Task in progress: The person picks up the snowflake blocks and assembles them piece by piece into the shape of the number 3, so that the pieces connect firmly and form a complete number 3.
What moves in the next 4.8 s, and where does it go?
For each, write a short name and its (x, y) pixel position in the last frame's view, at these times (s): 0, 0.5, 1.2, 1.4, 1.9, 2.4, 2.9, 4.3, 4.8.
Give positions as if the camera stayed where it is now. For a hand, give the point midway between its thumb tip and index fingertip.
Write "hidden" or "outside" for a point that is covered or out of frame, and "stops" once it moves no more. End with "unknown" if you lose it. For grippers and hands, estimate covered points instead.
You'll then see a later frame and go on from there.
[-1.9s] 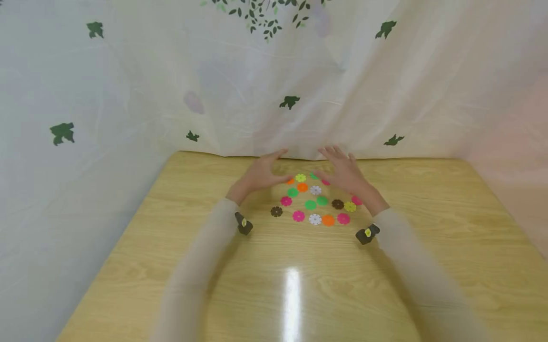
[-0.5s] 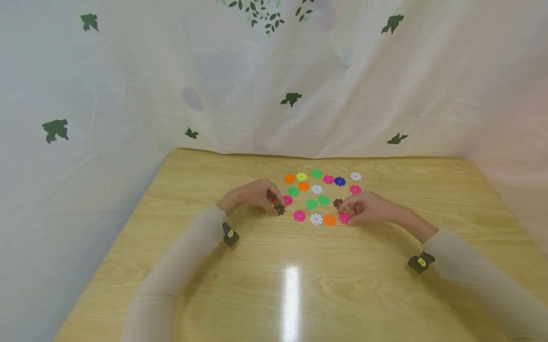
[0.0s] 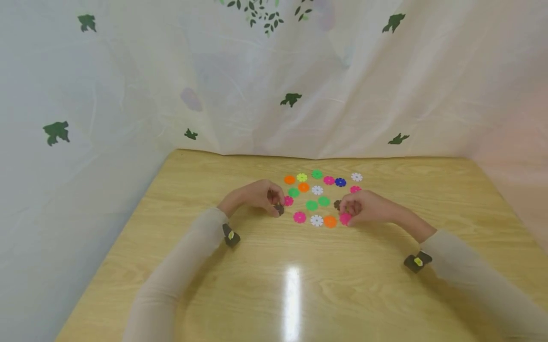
brown snowflake block: (279, 209) (287, 196) (307, 152) (308, 149) (309, 151) (309, 153) (309, 157) stops
pink snowflake block: (345, 219) (340, 203) (322, 154) (321, 151) (320, 151) (319, 152) (319, 156) stops
left hand: (280, 211) (287, 197) (305, 152) (306, 149) (306, 150) (307, 152) stops
right hand: (346, 221) (337, 203) (325, 154) (324, 151) (323, 153) (322, 154) (320, 158) (319, 158) (333, 171)

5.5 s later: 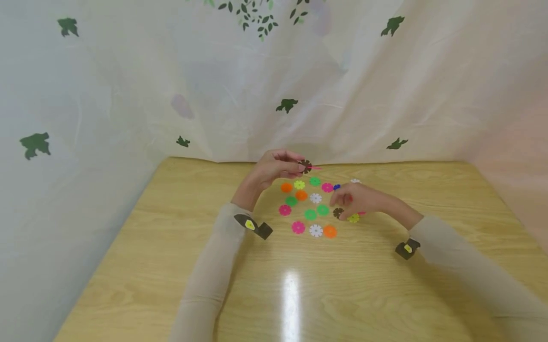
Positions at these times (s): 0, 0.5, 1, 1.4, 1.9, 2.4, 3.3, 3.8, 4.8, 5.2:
brown snowflake block: (306, 166) (307, 167) (306, 167) (304, 166) (301, 161) (301, 161) (300, 163) (300, 164) (300, 175) (297, 181)
pink snowflake block: (315, 167) (316, 170) (315, 169) (314, 167) (311, 161) (312, 161) (309, 163) (310, 162) (309, 168) (305, 174)
brown snowflake block: (338, 213) (338, 211) (335, 188) (328, 160) (325, 160) (323, 159) (321, 160) (320, 160) (316, 162) (312, 166)
right hand: (337, 213) (337, 213) (332, 183) (328, 157) (330, 159) (328, 158) (321, 157) (322, 157) (317, 160) (314, 163)

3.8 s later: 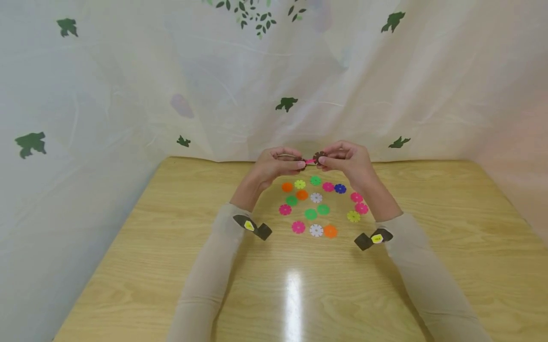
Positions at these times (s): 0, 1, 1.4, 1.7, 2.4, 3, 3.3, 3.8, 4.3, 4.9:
brown snowflake block: (301, 163) (300, 174) (297, 181) (293, 179) (291, 176) (287, 174) (288, 174) (290, 176) (293, 179) (294, 182)
pink snowflake block: (310, 161) (309, 168) (305, 173) (302, 171) (299, 168) (296, 165) (296, 166) (298, 170) (301, 171) (301, 174)
brown snowflake block: (319, 159) (315, 161) (311, 166) (308, 164) (305, 161) (302, 159) (302, 158) (304, 160) (306, 164) (307, 166)
orange snowflake block: (330, 231) (330, 231) (330, 231) (330, 231) (330, 231) (329, 231) (329, 230) (328, 205) (323, 168) (320, 163)
right hand: (322, 157) (318, 159) (314, 162) (314, 160) (327, 208) (329, 230) (330, 229) (328, 203) (321, 165) (321, 161)

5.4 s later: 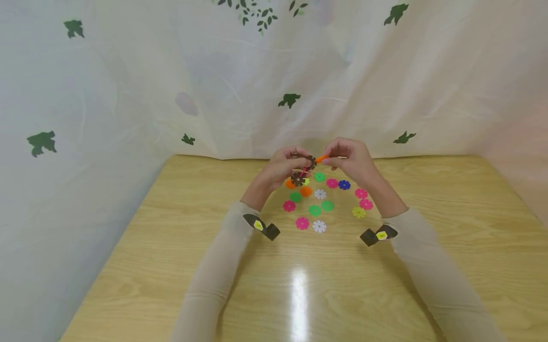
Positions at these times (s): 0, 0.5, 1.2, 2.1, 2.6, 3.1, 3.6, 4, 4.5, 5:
brown snowflake block: (298, 179) (296, 176) (296, 176) (295, 175) (289, 171) stops
pink snowflake block: (305, 171) (304, 171) (304, 170) (302, 169) (297, 167) (295, 164) (294, 163) (295, 163) stops
brown snowflake block: (311, 162) (312, 161) (313, 162) (312, 160) (306, 159) stops
yellow snowflake block: (359, 212) (359, 212) (359, 212) (359, 212) (359, 212) (359, 212) (357, 213) (358, 212) (354, 212) (341, 202)
right hand: (324, 158) (324, 161) (325, 160) (321, 160) (332, 181) (349, 208) (354, 212) (355, 214) (351, 215) (339, 203)

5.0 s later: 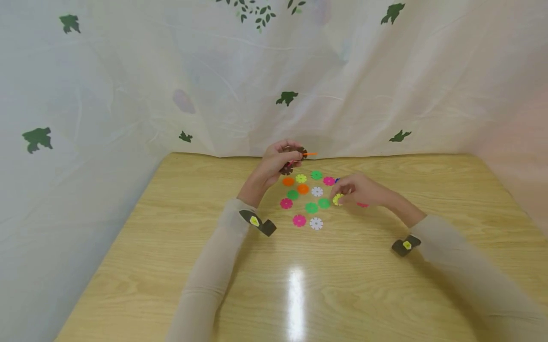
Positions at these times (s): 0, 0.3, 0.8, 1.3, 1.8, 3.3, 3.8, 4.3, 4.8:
brown snowflake block: (286, 169) (288, 171) (287, 170) (287, 171) (288, 171) (291, 172) (291, 169) (297, 183) (302, 186)
pink snowflake block: (294, 164) (295, 165) (295, 164) (295, 165) (295, 166) hidden hidden (299, 174) (300, 179)
brown snowflake block: (301, 153) (303, 155) (303, 154) (304, 155) (303, 156) hidden hidden (304, 167) (298, 172)
orange snowflake block: (312, 155) (314, 156) (313, 155) (313, 156) (312, 158) (317, 158) (314, 152) (313, 158) (304, 165)
yellow snowflake block: (337, 199) (333, 174) (327, 155) (325, 156) (323, 158) (325, 157) (322, 149) (320, 154) (310, 154)
left hand: (302, 153) (304, 154) (303, 154) (304, 154) (305, 154) (315, 156) (310, 149) (316, 155) (312, 155)
right hand: (336, 200) (331, 172) (329, 153) (328, 154) (325, 155) (326, 154) (323, 146) (323, 153) (321, 156)

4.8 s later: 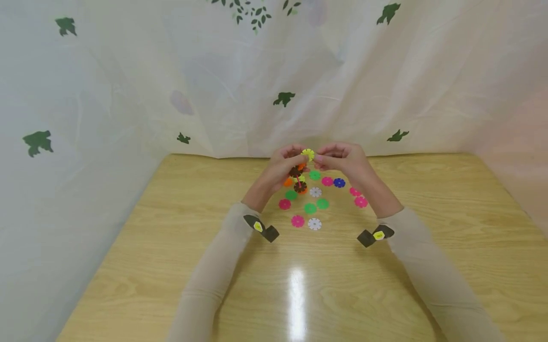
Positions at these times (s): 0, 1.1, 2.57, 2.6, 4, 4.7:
brown snowflake block: (300, 186) (295, 191) stops
green snowflake block: (322, 203) (322, 203) (320, 159) (320, 158) (316, 158) (315, 157)
right hand: (318, 156) (323, 202) (320, 155) (320, 153) (320, 158) (319, 158)

